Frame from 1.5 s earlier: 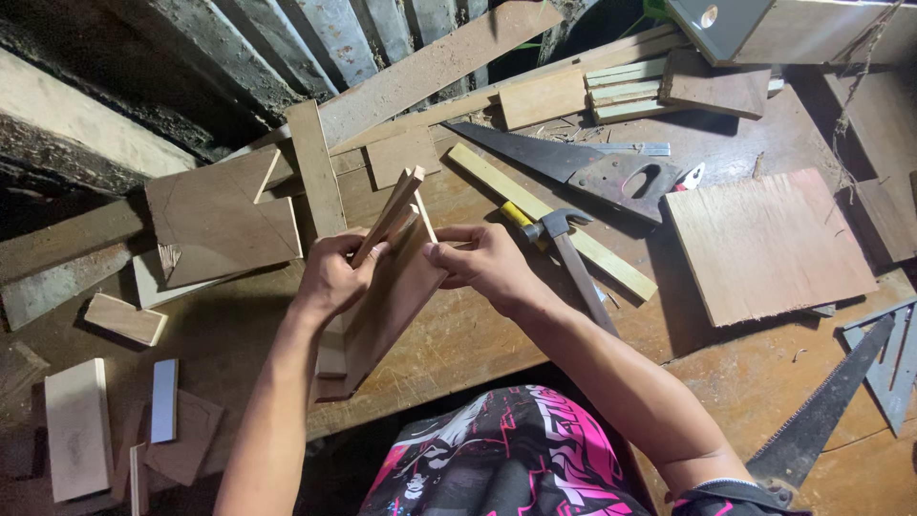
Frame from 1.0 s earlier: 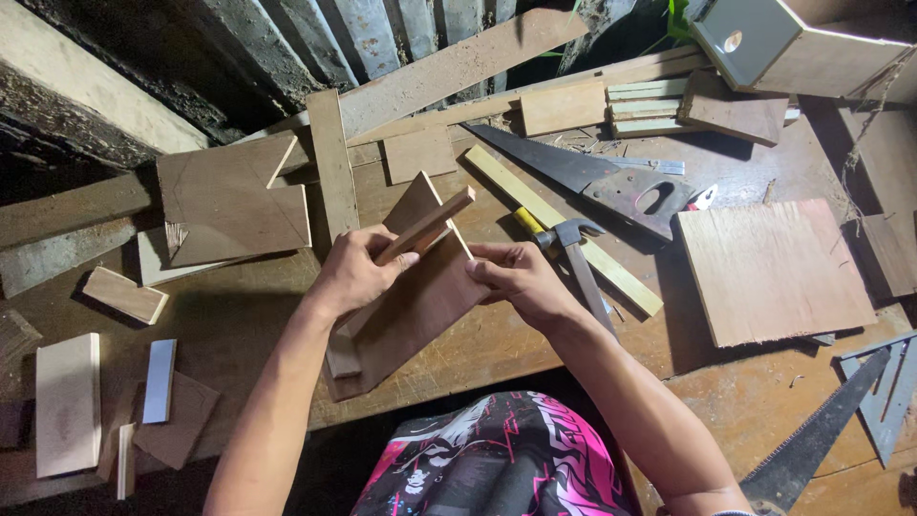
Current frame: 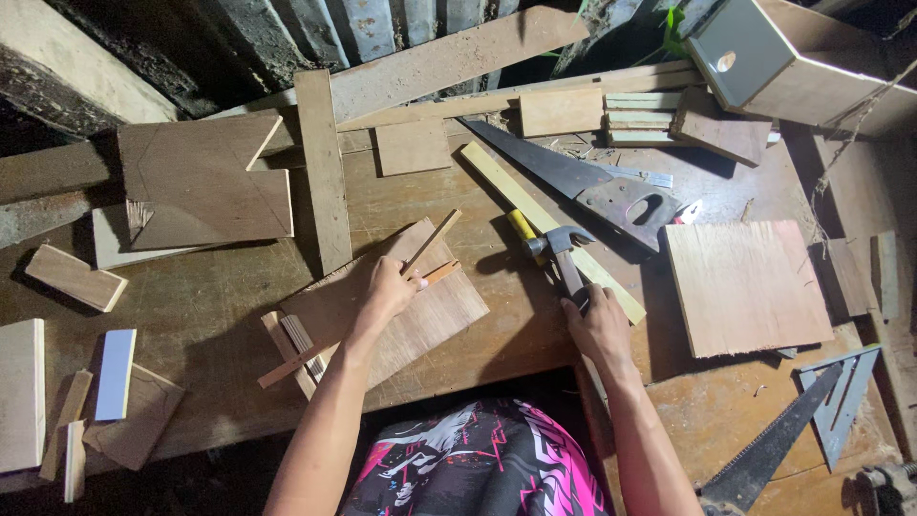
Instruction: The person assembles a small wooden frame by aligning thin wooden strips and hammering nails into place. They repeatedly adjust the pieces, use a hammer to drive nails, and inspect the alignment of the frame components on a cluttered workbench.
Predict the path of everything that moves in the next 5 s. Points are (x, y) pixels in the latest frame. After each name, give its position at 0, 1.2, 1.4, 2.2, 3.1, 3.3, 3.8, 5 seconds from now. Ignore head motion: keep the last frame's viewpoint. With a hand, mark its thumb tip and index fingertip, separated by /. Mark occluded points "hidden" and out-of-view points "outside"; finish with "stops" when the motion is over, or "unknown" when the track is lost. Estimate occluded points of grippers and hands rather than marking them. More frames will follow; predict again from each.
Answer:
plywood panel assembly with thin strip and end blocks: (384, 312) (378, 322) (374, 321) (400, 301) (400, 301) (400, 301) (375, 322) (379, 328)
loose thin wooden strip: (430, 244) (414, 241) (421, 224) (503, 248) stops
claw hammer: (573, 287) (530, 303) (547, 301) (685, 290) (650, 291) (609, 304) (552, 335) (502, 334)
left hand: (426, 283)/(413, 280) (413, 281)/(394, 269) (434, 259)/(404, 242) (596, 185)/(586, 186) (459, 242)/(458, 232) (437, 280)/(434, 274) (444, 278)/(442, 269) (437, 283)/(450, 275)
right hand: (564, 300)/(585, 289) (523, 305)/(536, 308) (533, 306)/(543, 321) (640, 310)/(639, 329) (616, 315)/(618, 335) (586, 325)/(592, 343) (541, 343)/(546, 357) (502, 326)/(519, 330)

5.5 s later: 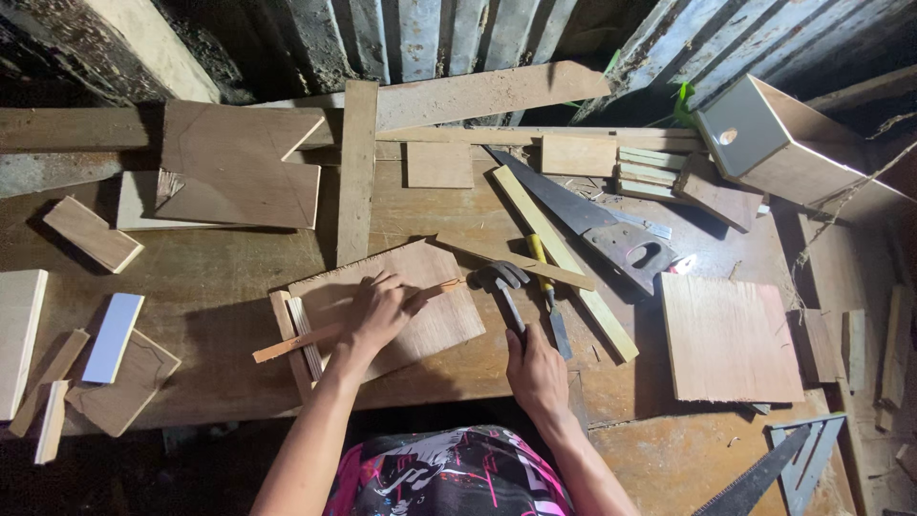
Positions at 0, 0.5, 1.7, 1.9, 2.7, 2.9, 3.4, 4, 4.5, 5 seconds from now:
plywood panel assembly with thin strip and end blocks: (381, 315) (373, 309) (379, 337) (379, 337) (370, 316) (371, 318) stops
claw hammer: (517, 318) (500, 318) (520, 346) (519, 350) (505, 333) (536, 328) (535, 327) (503, 341) (502, 329) (507, 335)
flat wooden plank: (357, 173) (357, 173) (381, 157) (376, 175) stops
left hand: (423, 296)/(419, 290) (418, 301)/(414, 299) (370, 199)/(342, 163) (419, 304)/(400, 262) (408, 313)/(402, 312) (409, 314)/(406, 307) (409, 316)/(399, 310) (411, 318)/(397, 314) (412, 315)/(407, 307) (412, 316)/(407, 312)
right hand: (510, 334)/(522, 337) (494, 337)/(507, 342) (507, 366)/(516, 372) (505, 369)/(513, 374) (487, 348)/(499, 353) (510, 352)/(519, 355) (510, 354)/(515, 359) (485, 360)/(495, 360) stops

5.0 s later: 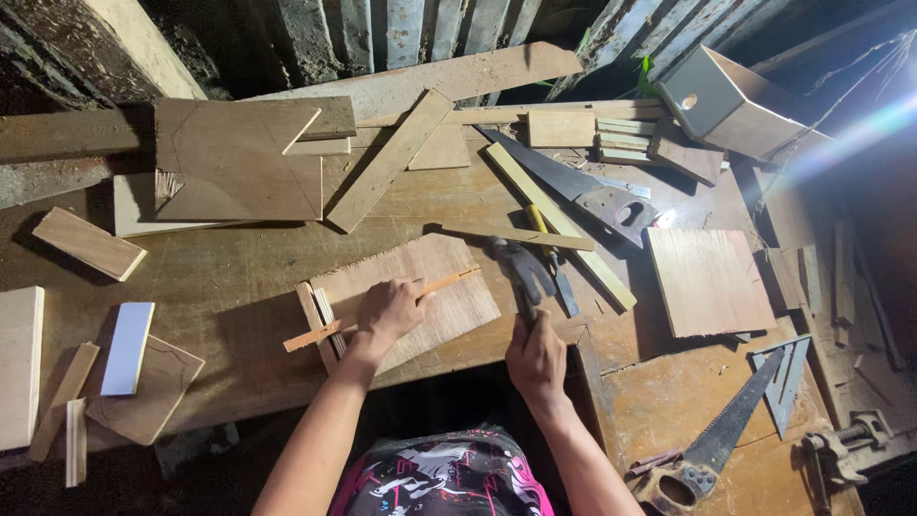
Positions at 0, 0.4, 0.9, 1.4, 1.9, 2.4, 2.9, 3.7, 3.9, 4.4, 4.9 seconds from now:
plywood panel assembly with thin strip and end blocks: (401, 302) (401, 304) (400, 304) (403, 301) (405, 294) (408, 278) (403, 299) (412, 295) (408, 301) (434, 292) (430, 282)
loose thin wooden strip: (517, 235) (517, 235) (517, 235) (517, 235) (517, 235) (517, 235) (517, 235) (517, 235) (513, 231) (525, 223) (551, 207)
claw hammer: (527, 298) (534, 293) (512, 301) (519, 293) (522, 300) (560, 318) (561, 313) (555, 308) stops
left hand: (434, 292)/(427, 291) (433, 295)/(420, 290) (430, 287)/(435, 283) (425, 293)/(420, 286) (430, 286)/(420, 287) (418, 273)/(418, 256) (418, 309)/(430, 297) (419, 310)/(407, 302) (402, 291)/(400, 289) (418, 283)/(420, 287) (422, 263)/(416, 269)
right hand: (516, 317)/(526, 316) (522, 310)/(530, 315) (509, 308)/(515, 313) (511, 309)/(519, 314) (516, 314)/(524, 320) (545, 328)/(555, 340) (525, 296)/(544, 282) (571, 266)/(586, 229) (562, 271)/(573, 247) (561, 276)/(565, 263) (562, 274)/(563, 264)

